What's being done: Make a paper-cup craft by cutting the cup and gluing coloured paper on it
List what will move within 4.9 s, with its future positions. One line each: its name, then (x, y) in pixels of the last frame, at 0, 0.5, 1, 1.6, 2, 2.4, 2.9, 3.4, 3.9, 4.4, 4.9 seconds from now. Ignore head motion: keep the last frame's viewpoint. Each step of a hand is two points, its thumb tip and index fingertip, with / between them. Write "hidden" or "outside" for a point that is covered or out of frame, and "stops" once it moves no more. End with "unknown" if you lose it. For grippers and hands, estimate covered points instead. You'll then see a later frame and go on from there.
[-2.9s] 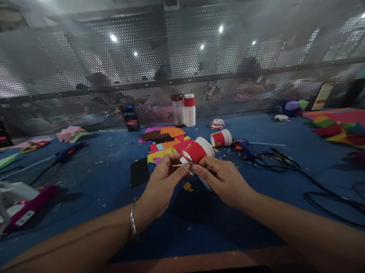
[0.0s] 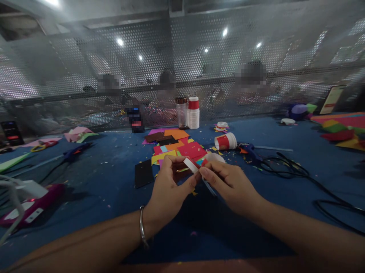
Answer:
red and white paper cup: (213, 159) (216, 169) (216, 169) (216, 169) (216, 169) (216, 169) (222, 161) (201, 147) (199, 142) (207, 142) (213, 142)
white paper cup base: (191, 165) (188, 166) (185, 168) (192, 179) (191, 188) (194, 197) stops
small metal thread snips: hidden (212, 152) (218, 153) (222, 158) (234, 141) (249, 139) (248, 145) (249, 147) (249, 144) (249, 142) (247, 140)
left hand: (202, 173)/(187, 163) (182, 162)/(188, 157) (180, 162)/(191, 162) (188, 169)/(198, 171) (195, 170)/(199, 176) (208, 177)/(214, 172) (224, 157)/(219, 161) (204, 134)/(199, 141) (199, 134)/(193, 131) (208, 138)/(204, 136) (213, 139)/(210, 137)
right hand: (201, 168)/(207, 184) (212, 151)/(212, 163) (210, 154)/(220, 159) (214, 162)/(230, 165) (226, 145)/(234, 149) (242, 143)/(253, 148) (242, 151)/(256, 154) (245, 156)/(256, 154) (244, 154)/(253, 154) (243, 152)/(253, 151) (240, 149)/(249, 149)

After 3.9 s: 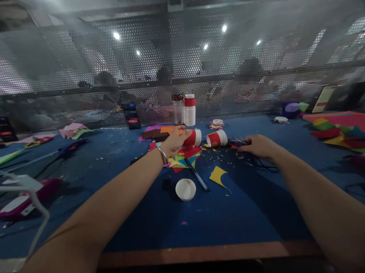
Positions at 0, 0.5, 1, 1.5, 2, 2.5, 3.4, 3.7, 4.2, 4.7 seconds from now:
red and white paper cup: (192, 138) (200, 138) (206, 139) (213, 139) (209, 137) stops
white paper cup base: (185, 190) (185, 190) (185, 190) (185, 190) (185, 190) (185, 190) (198, 168) (196, 173) (186, 156) (185, 151)
small metal thread snips: (241, 141) (241, 139) (239, 136) (239, 137) (241, 140) (242, 135) (203, 153) (203, 155) (198, 153) (201, 154)
left hand: (193, 130)/(188, 128) (202, 135)/(198, 133) (207, 136)/(204, 134) (214, 141)/(212, 131) (201, 136)/(202, 122) (185, 173)/(182, 172) (192, 157)/(190, 155) (198, 164)/(197, 161) (194, 160)/(188, 148) (191, 159)/(184, 144)
right hand: (237, 150)/(245, 150) (236, 148)/(244, 148) (232, 145)/(241, 145) (231, 145)/(239, 144) (234, 149)/(243, 147) (231, 142)/(242, 144) (197, 159)/(203, 162) (197, 161)/(206, 164) (195, 156)/(198, 162) (194, 159)/(196, 156)

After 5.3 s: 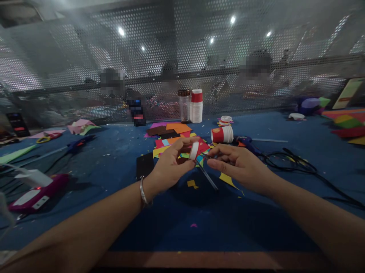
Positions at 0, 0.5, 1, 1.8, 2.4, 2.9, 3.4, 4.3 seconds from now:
white paper cup base: (194, 150) (195, 151) (196, 152) (196, 152) (196, 153) (197, 153) (196, 153) (195, 168)
left hand: (197, 163)/(199, 142) (196, 165)/(202, 143) (197, 166)/(204, 143) (197, 167)/(203, 143) (201, 166)/(200, 145) (203, 166)/(200, 145) (201, 165)/(200, 144) (195, 165)/(194, 172)

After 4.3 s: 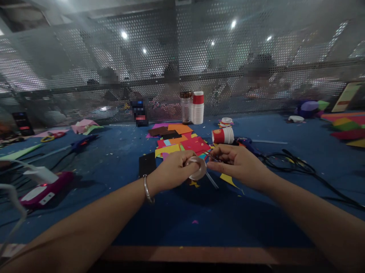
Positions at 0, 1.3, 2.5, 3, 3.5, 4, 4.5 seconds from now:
white paper cup base: (197, 168) (199, 161) (201, 166) (201, 167) (199, 161) (200, 156) (203, 163)
small metal thread snips: (214, 156) (211, 157) (211, 164) (210, 161) (213, 152) stops
left hand: (197, 164)/(196, 171) (201, 161)/(201, 165) (201, 167)/(199, 173) (204, 167)/(200, 173) (206, 161)/(197, 157) (206, 157)/(193, 155) (201, 148)/(206, 157)
right hand: (204, 167)/(211, 165) (208, 162)/(215, 168) (208, 168)/(220, 175) (210, 161)/(221, 174) (205, 158)/(212, 168) (205, 158)/(208, 159) (207, 162)/(213, 164)

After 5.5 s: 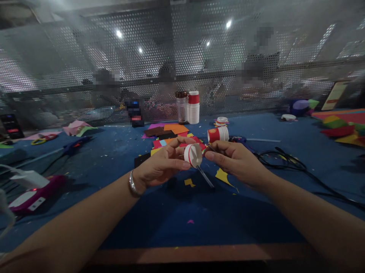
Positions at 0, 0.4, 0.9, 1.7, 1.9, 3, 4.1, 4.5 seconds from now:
white paper cup base: (193, 155) (196, 161) (186, 150) (190, 154) (191, 154) (192, 155) (190, 153) (191, 160)
small metal thread snips: (206, 150) (210, 152) (207, 152) (200, 160) (201, 161) (200, 162) (205, 158) (212, 157)
left hand: (193, 168)/(194, 144) (197, 178)/(197, 151) (192, 164)/(189, 143) (185, 164)/(197, 147) (185, 163)/(198, 148) (192, 167)/(200, 148) (196, 162)/(199, 147) (194, 152)/(194, 160)
right hand: (203, 154)/(206, 159) (205, 159)/(212, 162) (200, 157)/(206, 163) (197, 164)/(206, 174) (198, 163)/(206, 174) (197, 164)/(211, 175) (199, 165)/(216, 171) (202, 163)/(213, 165)

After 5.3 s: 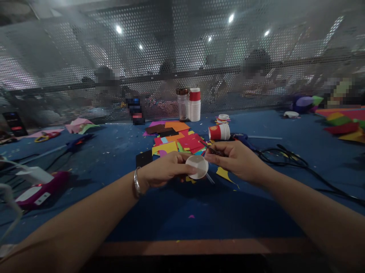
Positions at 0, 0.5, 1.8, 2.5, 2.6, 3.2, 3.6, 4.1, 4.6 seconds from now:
white paper cup base: (197, 167) (197, 167) (199, 171) (196, 159) (195, 158) (198, 158) (199, 160) (198, 161) (193, 144)
left hand: (203, 173)/(206, 171) (204, 174)/(203, 170) (209, 177)/(206, 176) (200, 151)/(202, 160) (200, 150)/(201, 159) (201, 158)/(204, 163) (201, 159)/(204, 164) (201, 158)/(204, 164) (195, 152)/(186, 149)
right hand: (203, 158)/(208, 163) (203, 157)/(208, 163) (203, 159)/(209, 165) (205, 151)/(214, 158) (207, 149)/(213, 159) (204, 159)/(214, 165) (205, 160)/(220, 167) (206, 156)/(220, 166) (209, 146)/(216, 163)

